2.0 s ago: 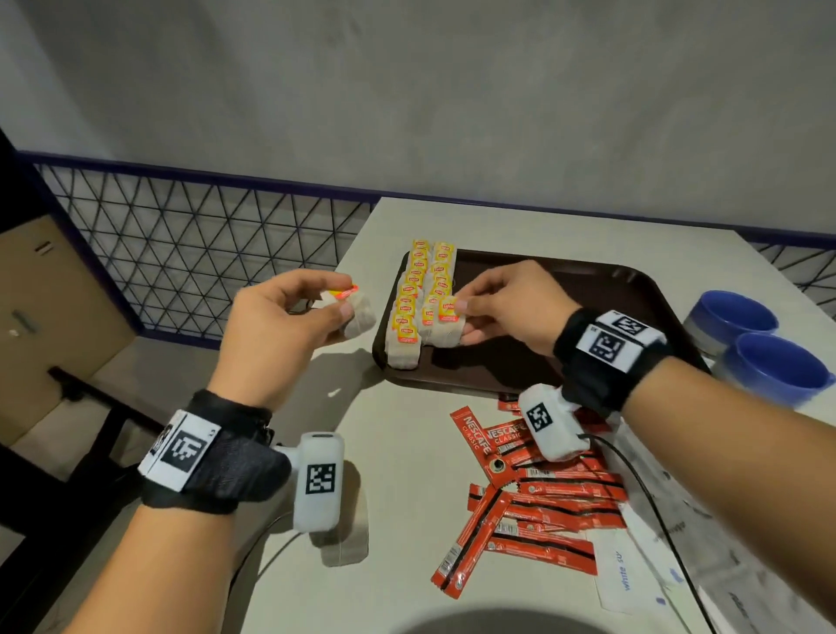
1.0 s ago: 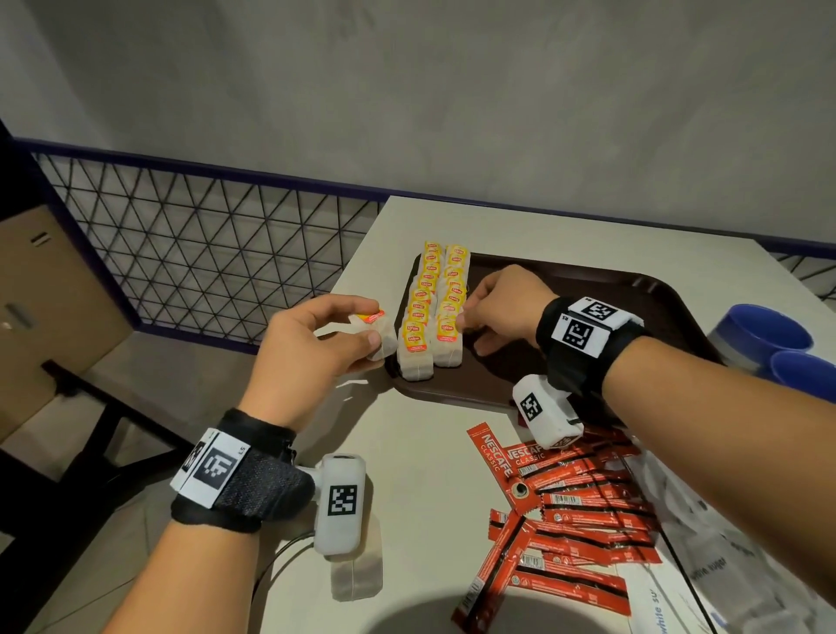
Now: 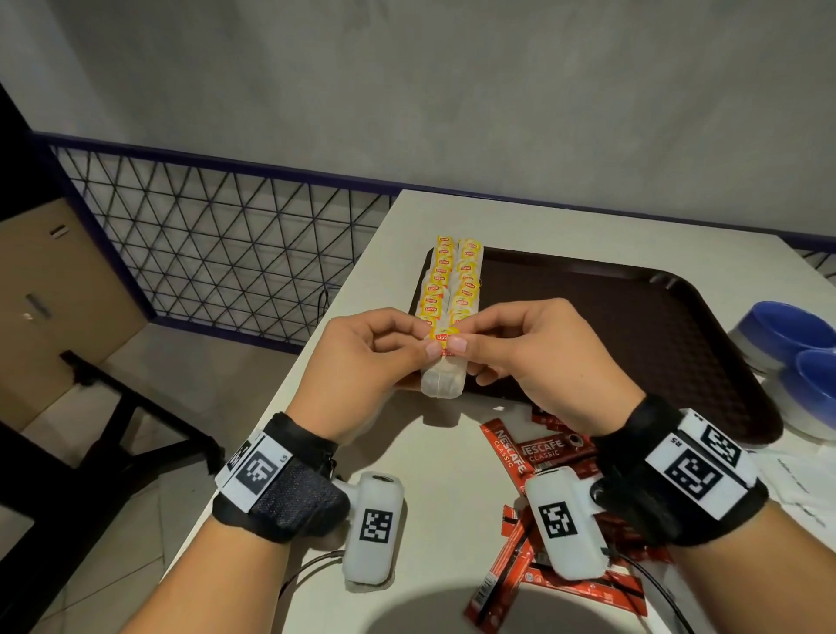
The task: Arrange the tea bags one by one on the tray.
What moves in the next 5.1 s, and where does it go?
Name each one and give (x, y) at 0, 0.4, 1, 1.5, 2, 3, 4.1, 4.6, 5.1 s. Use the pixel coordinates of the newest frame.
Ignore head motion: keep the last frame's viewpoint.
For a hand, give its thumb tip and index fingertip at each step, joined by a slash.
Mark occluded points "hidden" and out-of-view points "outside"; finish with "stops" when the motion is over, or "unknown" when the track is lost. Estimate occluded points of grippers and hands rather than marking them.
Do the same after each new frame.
tea bag with yellow tag: (444, 369) (449, 356) (461, 354) (462, 358) stops
tea bag with yellow tag: (370, 571) (370, 571) (370, 571) (370, 571) (364, 552) (485, 364) (464, 381) (462, 385) (486, 325)
left hand: (432, 351)/(425, 340) (434, 355)/(428, 341) (388, 324)/(389, 321) (385, 322)/(388, 322) (300, 285)/(301, 282) (443, 381)/(468, 358) (456, 365)/(446, 344) (453, 355)/(447, 340) (419, 328)/(410, 321)
right hand: (457, 339)/(455, 334) (467, 327)/(460, 321) (468, 338)/(472, 332) (469, 340)/(474, 332) (360, 549)/(367, 491) (508, 369)/(488, 356) (487, 345)/(486, 338) (484, 352)/(490, 342) (497, 300)/(501, 292)

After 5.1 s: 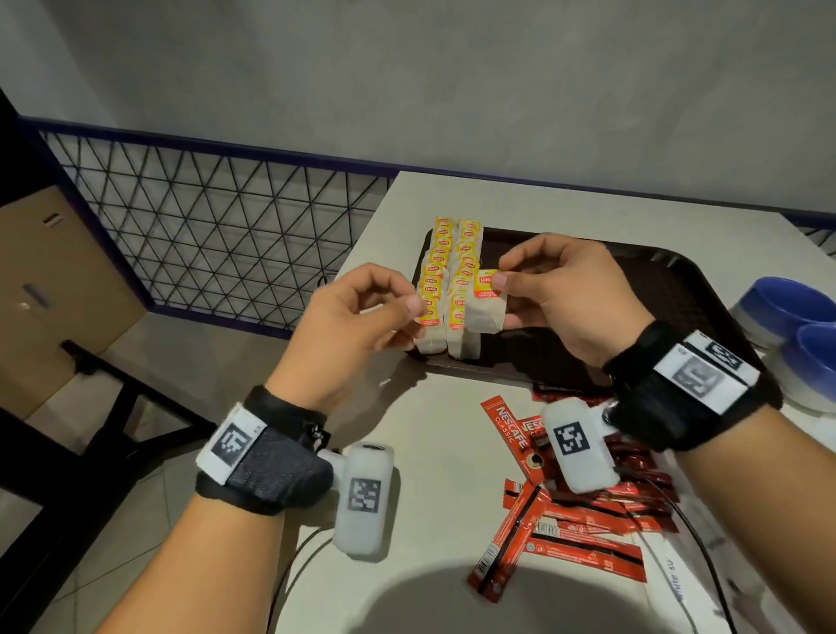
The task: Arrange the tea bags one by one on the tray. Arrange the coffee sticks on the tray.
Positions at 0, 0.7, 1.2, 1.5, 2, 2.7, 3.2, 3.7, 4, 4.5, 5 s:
tea bag with yellow tag: (486, 303) (465, 345) stops
bunch of red coffee sticks: (555, 507) (555, 507) (555, 507) (555, 507) (542, 508) (561, 529) (556, 463) (554, 441) (543, 438) (504, 431) (533, 492)
small bunch of red coffee sticks: hidden hidden hidden hidden (572, 459) (598, 442) (642, 476) (692, 430) (655, 393) (624, 460) (618, 505)
left hand: (419, 305)/(410, 299) (448, 381)/(462, 340) (454, 388)/(463, 349) (507, 418)/(526, 407) (498, 478)/(520, 462) (557, 577)/(519, 532) (532, 482)/(520, 481) (563, 459)/(539, 420) (553, 461)/(551, 441) (482, 450)/(511, 445) (535, 514)/(522, 493)
right hand: (497, 277)/(501, 268) (482, 323)/(483, 317) (479, 337)/(480, 341) (566, 383)/(569, 385) (583, 471)/(558, 436) (619, 430)/(642, 425) (626, 536)/(628, 507) (663, 453)/(689, 455) (657, 406)/(655, 401) (616, 477)/(636, 494) (610, 545)/(613, 523)

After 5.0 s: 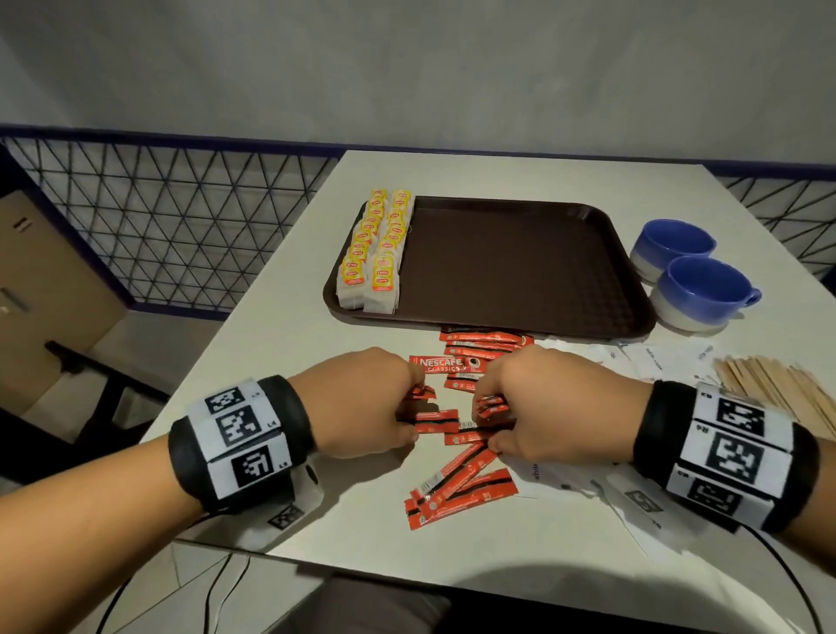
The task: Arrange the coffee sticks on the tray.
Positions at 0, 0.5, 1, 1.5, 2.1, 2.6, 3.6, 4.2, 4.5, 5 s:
bunch of red coffee sticks: (423, 408) (425, 372) (455, 447) (431, 407) (433, 406) (437, 394) (419, 394) (414, 420) (400, 400) (401, 424)
small bunch of red coffee sticks: (491, 410) (502, 328) (532, 352) (518, 352) (486, 360) (490, 356) (486, 362) (493, 346) (480, 346) (459, 370)
left hand: (425, 425)/(412, 408) (408, 398)/(427, 382) (457, 469)/(447, 442) (426, 425)/(425, 408) (442, 435)/(432, 412) (432, 414)/(414, 412) (426, 457)/(417, 405) (426, 456)/(460, 406) (404, 433)/(400, 413) (387, 464)/(378, 429)
right hand: (481, 442)/(488, 427) (492, 332)/(507, 348) (521, 353)/(507, 351) (516, 357)/(513, 372) (462, 390)/(476, 368) (476, 397)/(484, 385) (476, 380)/(474, 383) (482, 366)/(494, 364) (466, 362)/(465, 367) (450, 405)/(460, 387)

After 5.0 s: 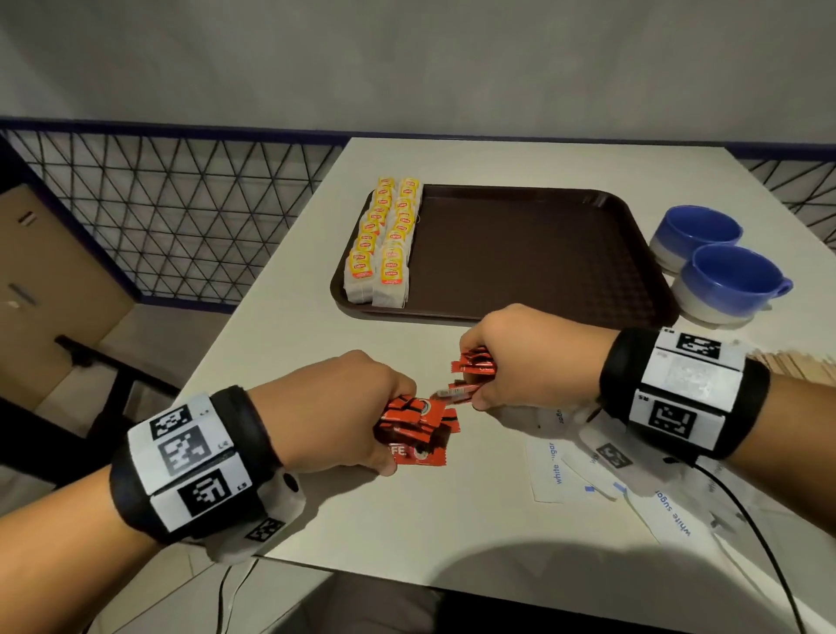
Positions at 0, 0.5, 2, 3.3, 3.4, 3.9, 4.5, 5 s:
bunch of red coffee sticks: (414, 425) (397, 356) (361, 318) (418, 322) (421, 314) (480, 304) (430, 254) (400, 241)
small bunch of red coffee sticks: (473, 367) (493, 319) (463, 358) (471, 272) (474, 251) (500, 224) hidden hidden
left hand: (400, 465)/(391, 430) (394, 394)/(385, 376) (397, 281)/(405, 305) (441, 280)/(454, 276) (440, 274)/(454, 277) (510, 271)/(519, 284) (457, 232)/(469, 232) (424, 218)/(430, 220)
right hand: (464, 403)/(475, 384) (499, 338)/(484, 335) (467, 395)/(460, 355) (453, 306)/(426, 271) (458, 291)/(440, 245) (482, 213)/(472, 230) (443, 191)/(455, 208) (443, 251)/(440, 233)

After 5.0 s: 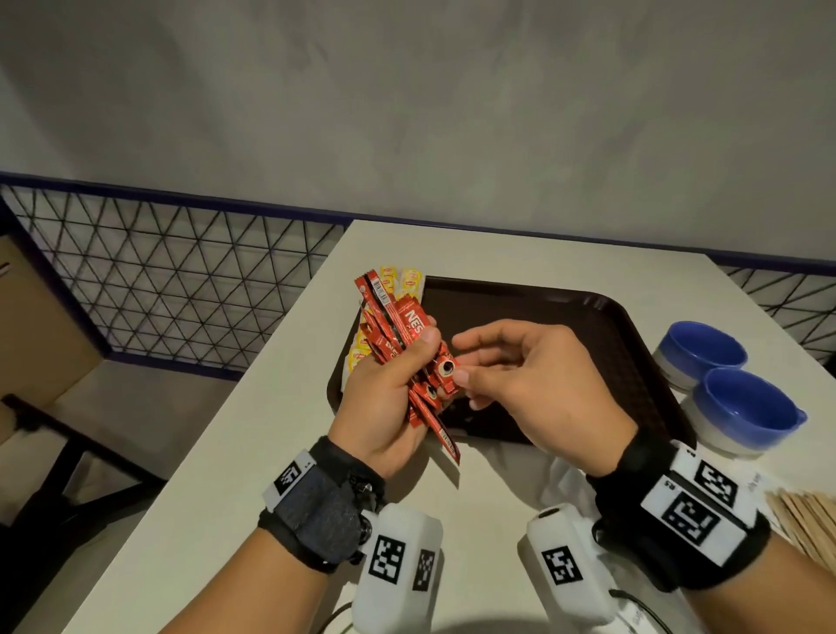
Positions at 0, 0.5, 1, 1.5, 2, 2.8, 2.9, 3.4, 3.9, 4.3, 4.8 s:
bunch of red coffee sticks: (409, 353) (395, 357) (384, 353) (381, 351) (378, 351) (384, 354) (386, 356) (378, 351) (366, 345) stops
red Nescafe coffee stick: (428, 344) (449, 340) (460, 258) (455, 285) (450, 288) (438, 286) stops
red Nescafe coffee stick: hidden hidden hidden hidden hidden (409, 352) (409, 348) (435, 339) (467, 291) (449, 296) (452, 290)
left hand: (437, 334)/(440, 330) (427, 333)/(431, 329) (401, 318)/(416, 327) (391, 318)/(411, 336) (399, 312)/(415, 330) (410, 331)/(424, 314) (415, 329)/(434, 313) (412, 329)/(415, 322) (397, 318)/(411, 332) (401, 321)/(410, 332) (402, 320)/(409, 340)
right hand: (458, 374)/(456, 355) (476, 345)/(469, 339) (484, 267)/(485, 258) (473, 284)/(472, 280) (470, 289)/(477, 287) (407, 349)/(413, 334) (412, 363)/(415, 334) (455, 352)/(448, 334) (497, 295)/(490, 286) (470, 303)/(470, 298) (467, 297)/(470, 289)

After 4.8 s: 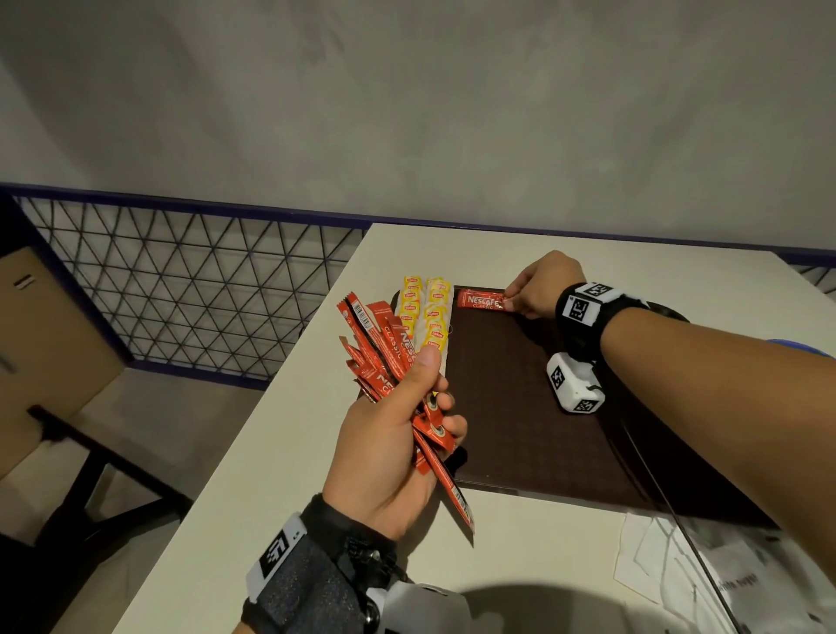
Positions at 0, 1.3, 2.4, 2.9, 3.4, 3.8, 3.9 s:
bunch of red coffee sticks: (401, 379) (401, 381) (424, 396) (373, 372) (445, 397) (408, 382) (399, 379)
red Nescafe coffee stick: (486, 302) (488, 311) (481, 324) stops
red Nescafe coffee stick: hidden hidden (435, 362) (502, 466) (542, 363) (508, 354) (503, 357)
left hand: (439, 353)/(446, 374) (440, 352)/(446, 371) (449, 372)/(461, 362) (409, 356)/(404, 336) (507, 393)/(486, 386) (472, 380)/(450, 369) (462, 374)/(445, 360)
right hand: (503, 309)/(506, 300) (526, 298)/(529, 299) (458, 382)/(482, 348) (538, 496)/(519, 483) (527, 393)/(515, 338) (548, 341)/(537, 330) (552, 347)/(543, 332)

